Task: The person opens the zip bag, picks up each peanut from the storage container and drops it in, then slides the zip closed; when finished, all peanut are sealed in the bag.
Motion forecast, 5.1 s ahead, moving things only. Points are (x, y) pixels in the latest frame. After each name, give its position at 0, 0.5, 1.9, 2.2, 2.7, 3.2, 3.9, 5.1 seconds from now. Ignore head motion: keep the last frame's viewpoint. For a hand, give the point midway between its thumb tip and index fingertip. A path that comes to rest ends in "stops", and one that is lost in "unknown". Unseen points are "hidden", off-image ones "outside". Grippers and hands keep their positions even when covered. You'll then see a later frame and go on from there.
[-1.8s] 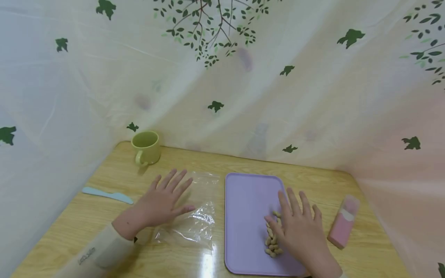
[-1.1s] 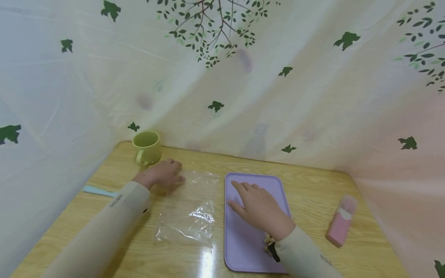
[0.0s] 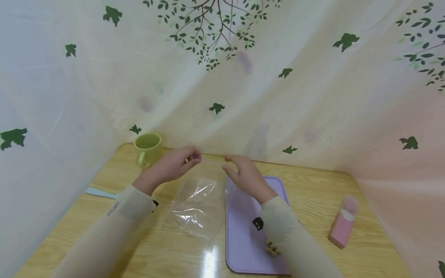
clear plastic zip bag: (200, 201) (204, 202) (206, 202) (207, 202) (211, 202) (217, 196) (216, 183) (214, 173)
left hand: (201, 160) (215, 162) (224, 165) (225, 166) (224, 170) (217, 176) (207, 168) (214, 161)
right hand: (224, 162) (226, 168) (224, 165) (224, 164) (233, 161) (240, 160) (247, 159) (235, 169)

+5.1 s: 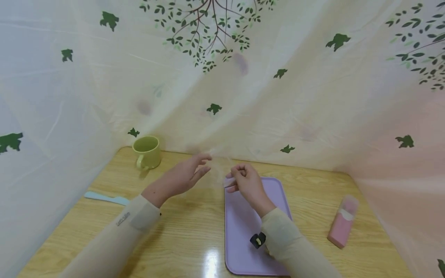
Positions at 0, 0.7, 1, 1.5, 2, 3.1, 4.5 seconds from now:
clear plastic zip bag: (212, 174) (208, 176) (209, 174) (209, 175) (205, 174) (194, 191) (201, 188)
left hand: (212, 162) (210, 167) (212, 169) (210, 171) (202, 173) (197, 183) (205, 180)
right hand: (233, 170) (229, 174) (228, 175) (227, 178) (230, 173) (282, 180) (278, 209)

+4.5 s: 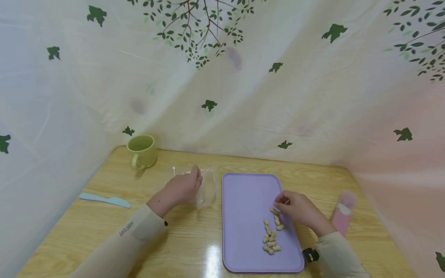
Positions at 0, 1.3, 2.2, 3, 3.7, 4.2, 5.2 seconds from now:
peanut in shell: (275, 211) (273, 202) (235, 187) (226, 195) hidden hidden hidden
left hand: (201, 178) (204, 185) (204, 187) stops
right hand: (276, 205) (274, 203) (236, 186) (227, 191) (269, 199) (277, 219) (274, 216)

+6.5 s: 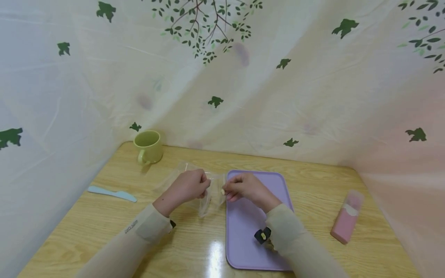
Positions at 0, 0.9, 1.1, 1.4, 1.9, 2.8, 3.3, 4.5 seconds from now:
peanut in shell: (223, 192) (212, 200) stops
peanut in shell: (271, 221) (271, 221) (271, 221) (271, 221) (270, 220) (269, 221) (257, 201) (216, 197)
right hand: (224, 189) (241, 190) (253, 195) (267, 207) (272, 218) (272, 220) (256, 200) (228, 192)

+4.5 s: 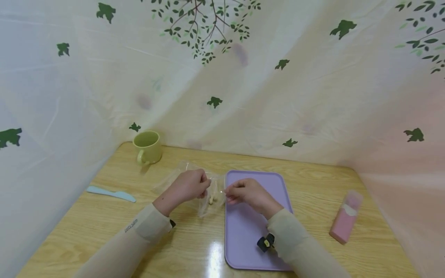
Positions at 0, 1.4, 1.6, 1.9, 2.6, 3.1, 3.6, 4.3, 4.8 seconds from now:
peanut in shell: hidden (269, 227) (267, 227) (267, 227) (241, 205) (225, 196) (211, 204) stops
right hand: (227, 192) (272, 227) (270, 228) (269, 228) (242, 205) (225, 195) (224, 191) (262, 217) (275, 246)

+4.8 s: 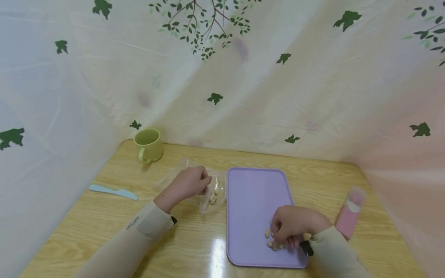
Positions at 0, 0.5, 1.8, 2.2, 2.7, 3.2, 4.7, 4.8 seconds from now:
peanut in shell: (268, 232) (266, 228) (263, 217) (265, 215) (245, 198) (225, 190) (219, 198) (219, 198)
small bunch of peanuts: (275, 242) (271, 233) (268, 222) stops
right hand: (277, 243) (273, 237) (269, 226) (265, 221) (245, 203) (227, 193) (265, 216) (264, 217)

